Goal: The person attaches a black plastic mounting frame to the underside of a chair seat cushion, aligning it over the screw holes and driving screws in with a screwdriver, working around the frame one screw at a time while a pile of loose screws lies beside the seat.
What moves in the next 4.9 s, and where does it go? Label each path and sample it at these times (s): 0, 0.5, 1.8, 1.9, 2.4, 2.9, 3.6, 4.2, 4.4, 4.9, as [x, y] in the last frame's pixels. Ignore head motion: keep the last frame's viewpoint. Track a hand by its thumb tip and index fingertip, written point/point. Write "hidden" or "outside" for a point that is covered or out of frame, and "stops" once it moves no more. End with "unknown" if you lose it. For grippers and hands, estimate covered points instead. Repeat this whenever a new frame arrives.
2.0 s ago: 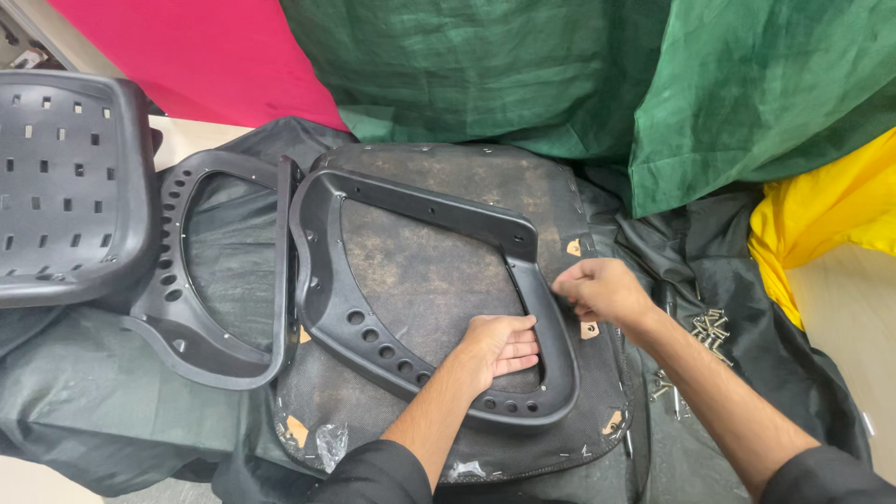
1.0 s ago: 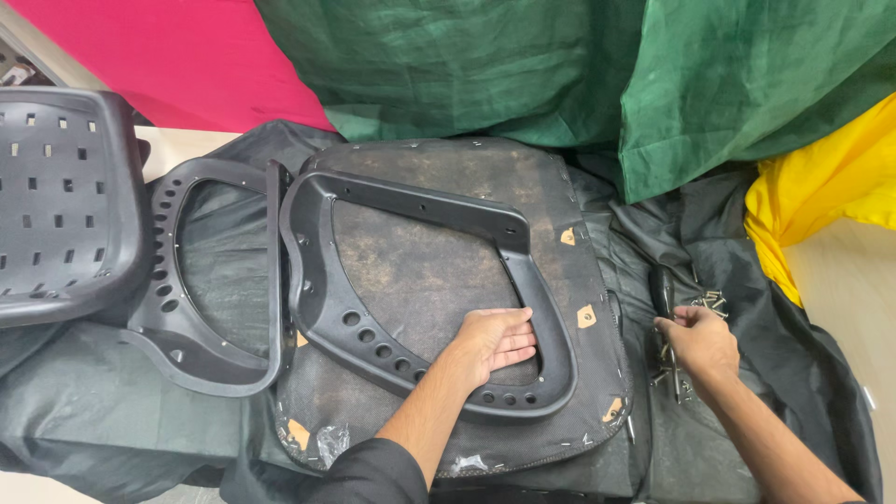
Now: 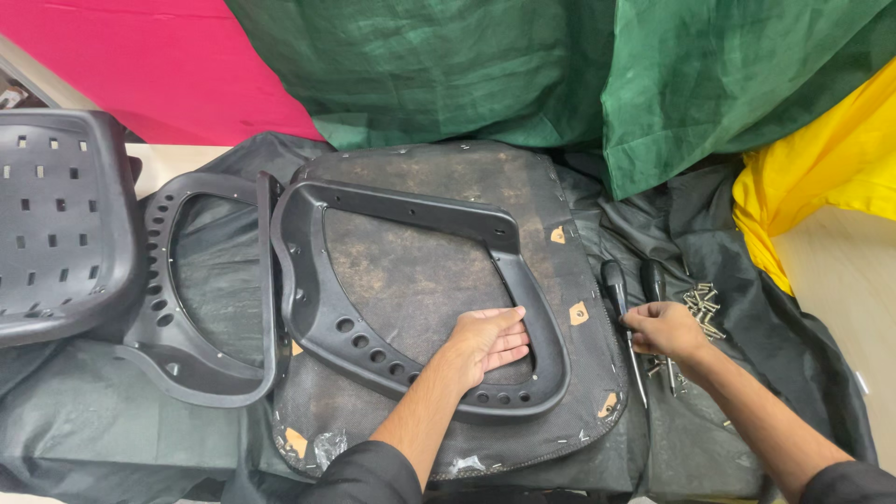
black-handled screwdriver: [657, 297] [659, 311] [520, 255] [520, 255] [498, 264] [485, 265] [478, 262] [464, 269] [455, 272] [457, 264]
black-handled screwdriver: [623, 319] [605, 304] hidden hidden hidden hidden hidden hidden hidden hidden
right hand: [625, 317]/[622, 325] [652, 320]/[667, 321] [541, 255]/[532, 242] [541, 256]/[532, 242] [508, 276]/[504, 264] [505, 270]/[507, 256] [503, 271]/[496, 256] [499, 275]/[506, 254] [511, 274]/[498, 260] [504, 272]/[508, 258]

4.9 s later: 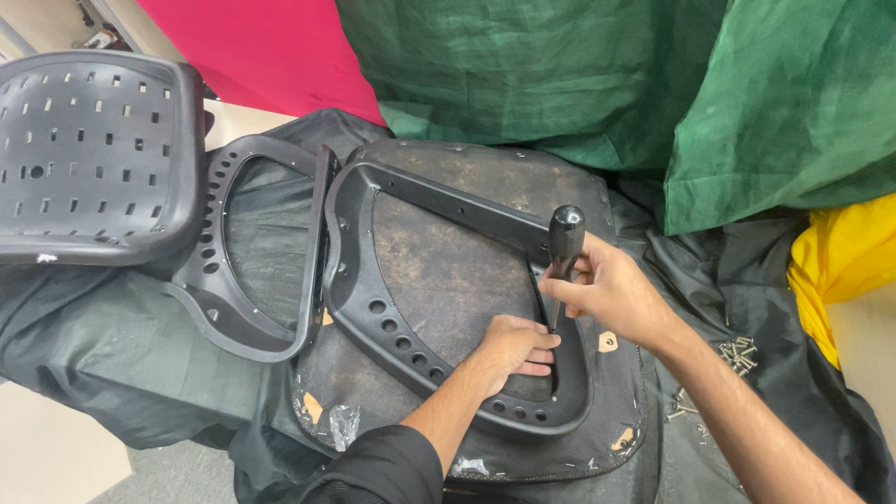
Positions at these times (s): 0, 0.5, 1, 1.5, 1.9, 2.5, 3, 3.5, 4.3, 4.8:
black-handled screwdriver: [561, 263] [560, 265] [559, 266] [567, 269] [568, 268] [577, 265] [570, 268] [578, 272] [569, 267] [571, 264]
right hand: [547, 285]/[552, 272] [544, 293]/[555, 274] [551, 292]/[543, 275] [561, 294]/[546, 277] [551, 292]/[559, 277] [557, 291]/[571, 273] [562, 296]/[548, 279] [566, 298]/[552, 278] [561, 292]/[550, 277] [558, 288]/[555, 269]

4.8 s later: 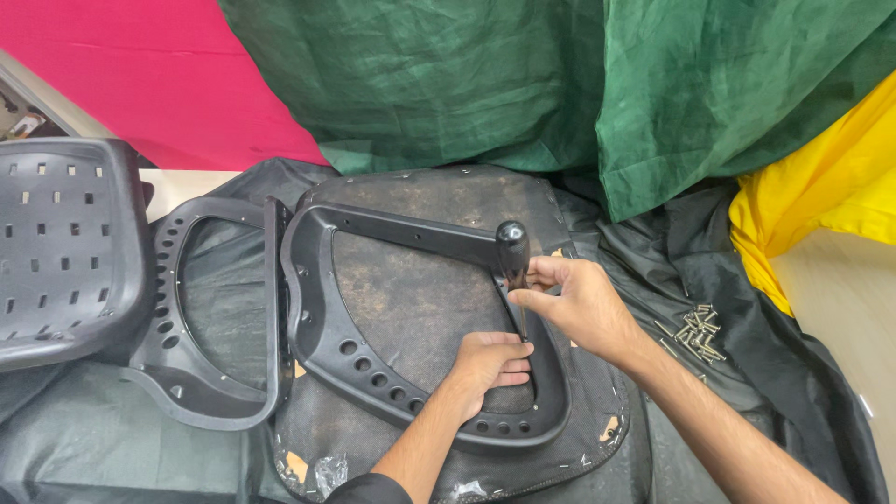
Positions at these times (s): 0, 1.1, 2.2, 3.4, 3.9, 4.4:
black plastic armrest frame: [361, 356] [360, 363] [354, 373] stops
black-handled screwdriver: [517, 276] [628, 348] stops
left hand: [529, 345]/[525, 342] [518, 308]/[520, 303] [496, 295]/[506, 304] stops
right hand: [514, 299]/[510, 280] [628, 337]/[633, 327] [521, 308]/[506, 311] [523, 318]/[509, 315] stops

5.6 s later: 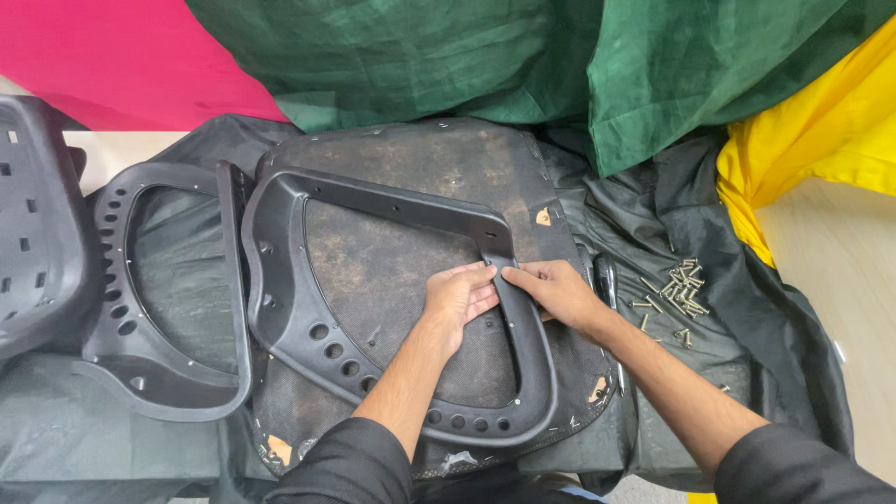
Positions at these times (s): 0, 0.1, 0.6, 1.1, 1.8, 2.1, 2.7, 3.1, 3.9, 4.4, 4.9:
small metal screw: hidden hidden hidden [668, 341] [495, 278] [489, 275] [489, 274] [491, 272] hidden hidden hidden
right hand: [509, 274]/[502, 286] [529, 263]/[526, 280] [673, 357]/[678, 354] [672, 339]/[675, 340] [505, 275]/[508, 273] [497, 276]/[500, 269] [497, 278]/[500, 275] [497, 278]/[500, 275] [500, 293]/[494, 275] [503, 304]/[495, 278] [576, 276]/[585, 262]

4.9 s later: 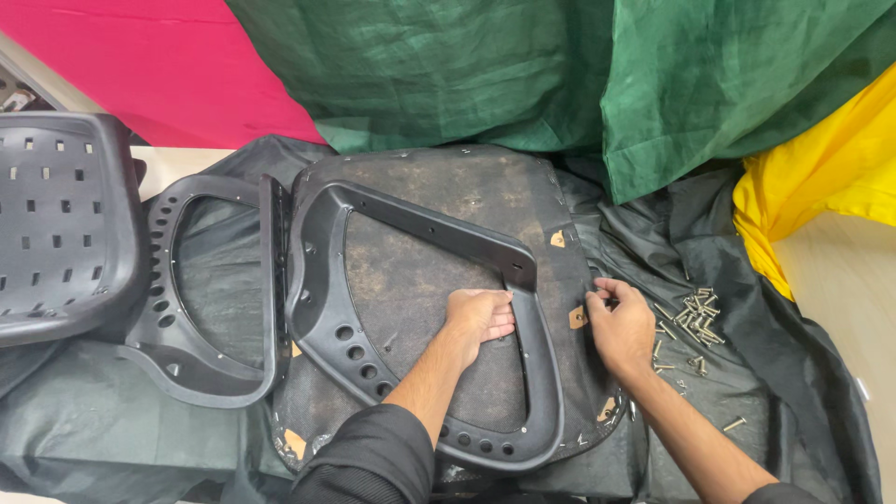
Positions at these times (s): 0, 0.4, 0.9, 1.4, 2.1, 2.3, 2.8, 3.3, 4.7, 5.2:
black-handled screwdriver: [630, 367] [625, 336] [628, 338] [642, 316] [574, 221] [563, 223] [554, 225] [549, 224] [544, 227] [541, 232]
right hand: [592, 294]/[602, 282] [614, 324]/[618, 320] [618, 324]/[635, 325] [639, 305]/[635, 313] [570, 222]/[575, 210] [562, 225]/[568, 216] [554, 232]/[561, 218] [547, 234]/[559, 219] [525, 237]/[536, 228] [526, 247]/[542, 247]

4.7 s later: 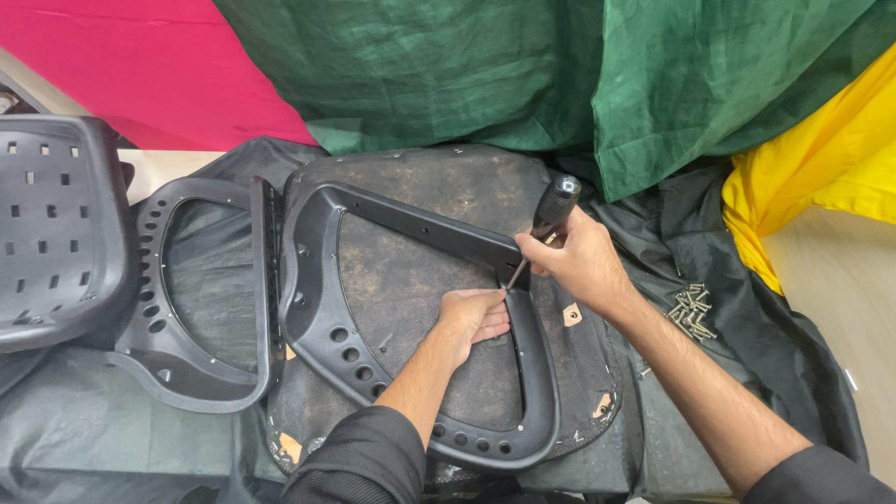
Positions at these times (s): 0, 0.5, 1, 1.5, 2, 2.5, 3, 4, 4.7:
black-handled screwdriver: [542, 228] [543, 233] [527, 232] [527, 223] [540, 227] [535, 233] [520, 231] [529, 237] [538, 230]
right hand: [521, 238]/[532, 229] [522, 248]/[538, 248] [517, 252]/[523, 241] [525, 246]/[516, 226] [520, 242]/[521, 229] [514, 247]/[533, 239] [510, 252]/[517, 233] [522, 256]/[511, 236] [529, 246]/[520, 234]

